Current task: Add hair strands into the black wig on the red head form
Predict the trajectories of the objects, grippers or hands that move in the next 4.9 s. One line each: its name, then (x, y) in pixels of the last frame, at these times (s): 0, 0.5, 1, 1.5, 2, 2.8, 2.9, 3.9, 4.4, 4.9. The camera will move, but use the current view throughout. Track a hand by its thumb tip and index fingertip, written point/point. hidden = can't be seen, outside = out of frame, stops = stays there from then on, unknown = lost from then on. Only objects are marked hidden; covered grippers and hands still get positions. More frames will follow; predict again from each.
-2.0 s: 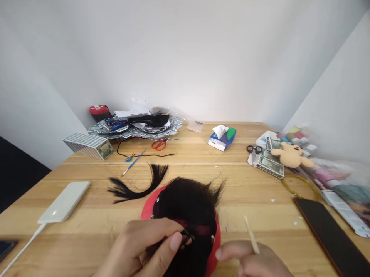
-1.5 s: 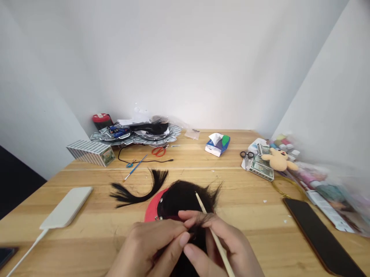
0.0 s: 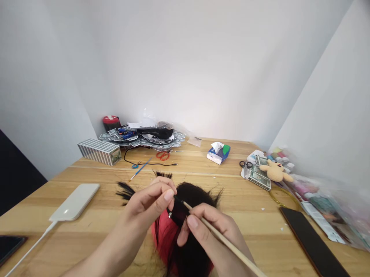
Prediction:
wooden-handled ventilating needle: (227, 242) (256, 240) (284, 238) (259, 224) (190, 226) (238, 227) (244, 225) (267, 225) (301, 196) (305, 218)
thin lock of black hair: (177, 199) (144, 168) (87, 136) (151, 162) (172, 179) (181, 199) (179, 194) (170, 193) (150, 161) (127, 148)
left hand: (176, 187)/(169, 212) (150, 164)/(144, 179) (88, 134)/(85, 142) (153, 157)/(152, 171) (169, 182)/(173, 182) (189, 195)/(174, 221) (187, 192)/(174, 217) (171, 191)/(169, 199) (132, 151)/(124, 177) (136, 144)/(142, 155)

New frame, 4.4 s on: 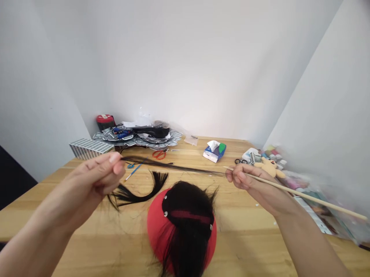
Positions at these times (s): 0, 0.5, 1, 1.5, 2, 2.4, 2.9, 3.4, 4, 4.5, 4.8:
wooden-handled ventilating needle: (292, 192) (296, 212) (207, 231) (242, 228) (285, 211) (283, 196) (194, 239) (247, 225) (226, 234) (275, 205) (265, 188)
thin lock of black hair: (145, 160) (121, 148) (177, 198) (179, 201) (148, 158) (113, 143) (173, 183) (177, 198) (168, 190) (167, 179) (141, 153)
left hand: (125, 150)/(118, 177) (131, 143)/(137, 154) (177, 191)/(178, 210) (183, 200)/(171, 221) (143, 155)/(142, 165) (111, 140)/(113, 148) (177, 183)/(172, 195) (181, 193)/(167, 214) (166, 186)/(160, 202) (143, 165)/(143, 173) (131, 155)/(124, 167)
right hand: (235, 168)/(240, 184) (235, 171)/(238, 183) (175, 205)/(184, 211) (189, 195)/(190, 208) (220, 163)/(218, 173) (230, 163)/(232, 169) (157, 224)/(155, 229) (189, 180)/(191, 184) (169, 198)/(172, 212) (210, 167)/(211, 178) (219, 160)/(219, 166)

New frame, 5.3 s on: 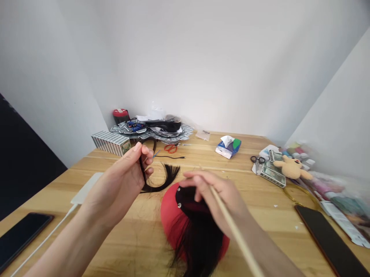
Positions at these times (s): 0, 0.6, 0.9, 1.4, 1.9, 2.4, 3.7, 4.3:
wooden-handled ventilating needle: (234, 228) (231, 228) (280, 218) (301, 225) (226, 220) (268, 225) (233, 229) (217, 226)
thin lock of black hair: (145, 143) (143, 154) (126, 130) (100, 122) (185, 170) (191, 185) (180, 182) (177, 182)
right hand: (191, 174)/(182, 173) (177, 180)/(177, 192) (219, 165)/(213, 174) (227, 164)/(218, 171) (184, 178)/(177, 179) (212, 159)/(208, 168) (195, 181)/(189, 185) (182, 186)/(177, 178)

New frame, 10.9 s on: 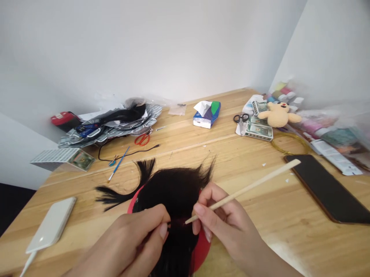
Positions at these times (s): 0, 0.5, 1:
right hand: (192, 200)/(200, 216) (192, 201)/(198, 226) (193, 199)/(197, 217)

